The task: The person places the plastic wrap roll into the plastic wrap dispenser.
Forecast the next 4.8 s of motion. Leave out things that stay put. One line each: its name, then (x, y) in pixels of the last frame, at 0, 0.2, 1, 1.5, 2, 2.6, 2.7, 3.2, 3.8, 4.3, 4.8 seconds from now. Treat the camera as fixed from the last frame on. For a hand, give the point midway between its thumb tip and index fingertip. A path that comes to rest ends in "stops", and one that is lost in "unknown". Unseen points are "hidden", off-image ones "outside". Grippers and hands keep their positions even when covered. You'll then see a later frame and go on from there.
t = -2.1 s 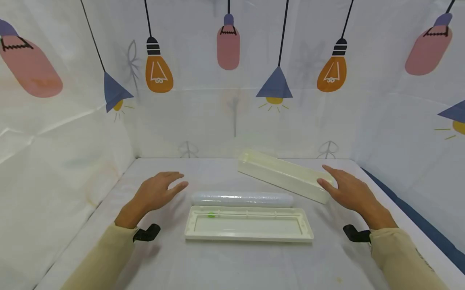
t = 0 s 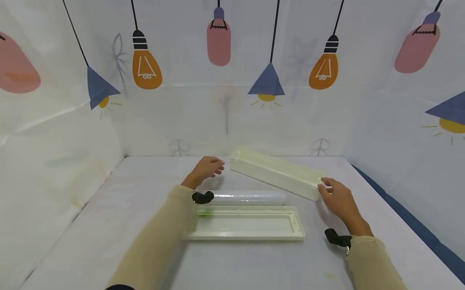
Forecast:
cream plastic dispenser box: (276, 173) (276, 173) (276, 173) (275, 174) (275, 174) (275, 173) (276, 174) (275, 173) (273, 173) (271, 173) (266, 172)
right hand: (325, 184) (324, 184) (322, 185) (321, 185) (320, 186) (321, 185) (320, 185) (320, 184) (320, 182) (318, 181) (314, 181)

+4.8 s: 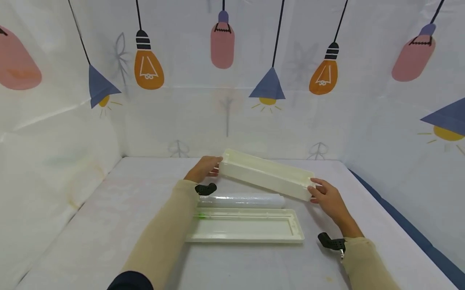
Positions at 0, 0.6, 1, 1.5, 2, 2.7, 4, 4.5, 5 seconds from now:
cream plastic dispenser box: (266, 174) (257, 174) (256, 172) (252, 173) (248, 173) (243, 172) (237, 178) stops
left hand: (222, 161) (212, 161) (211, 162) (206, 162) (203, 163) (196, 166) (189, 173) (187, 175) (186, 177)
right hand: (313, 184) (305, 182) (303, 180) (300, 178) (297, 177) (292, 174) (284, 178) stops

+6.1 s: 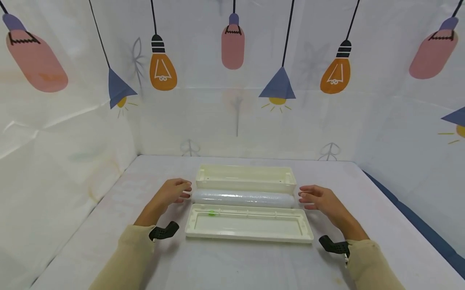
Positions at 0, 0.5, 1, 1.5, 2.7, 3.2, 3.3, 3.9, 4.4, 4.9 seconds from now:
plastic wrap roll: (243, 199) (243, 199) (244, 198) (244, 199) (246, 197) (246, 195) (246, 195) (248, 193) (248, 190) (249, 188)
left hand: (190, 186) (191, 194) (192, 198) (194, 199) (198, 196) (198, 193) (197, 192) (200, 193) (200, 190) (200, 187)
right hand: (303, 193) (298, 200) (296, 204) (294, 205) (296, 202) (298, 200) (297, 200) (297, 200) (298, 195) (300, 191)

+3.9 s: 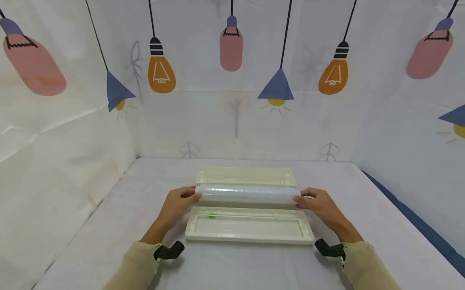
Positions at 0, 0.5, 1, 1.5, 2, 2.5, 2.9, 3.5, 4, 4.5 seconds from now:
plastic wrap roll: (248, 195) (248, 192) (249, 189) (248, 185) (247, 179) (248, 168) (248, 165) (246, 167) stops
left hand: (200, 196) (200, 193) (200, 189) (199, 185) (198, 176) (198, 166) (200, 160) (200, 164) stops
right hand: (298, 201) (299, 196) (300, 192) (299, 189) (299, 186) (299, 175) (296, 170) (292, 171) stops

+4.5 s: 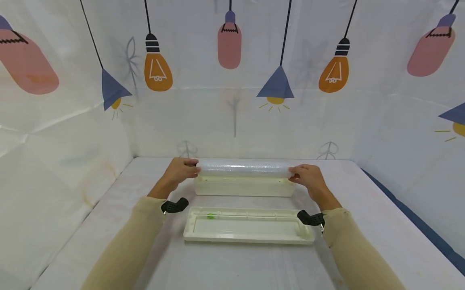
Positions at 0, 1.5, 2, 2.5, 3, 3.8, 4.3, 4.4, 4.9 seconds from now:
left hand: (198, 166) (195, 166) (195, 169) (196, 176) stops

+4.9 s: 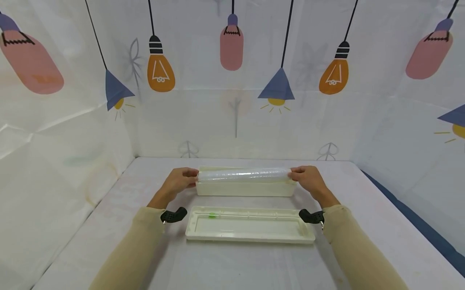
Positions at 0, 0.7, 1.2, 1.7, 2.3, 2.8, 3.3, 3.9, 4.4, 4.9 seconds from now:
cream dispenser lid with green cutter: (250, 224) (250, 224) (250, 224) (250, 224) (250, 224) (250, 224) (250, 224) (248, 219) (248, 211) (249, 205)
left hand: (197, 177) (197, 177) (197, 178) (193, 186) (193, 197) (195, 206) (197, 209) (195, 203) (195, 194) (194, 188)
right hand: (291, 174) (293, 174) (294, 175) (302, 178) (307, 193) (302, 205) (300, 213) (299, 209) (302, 198) (301, 194)

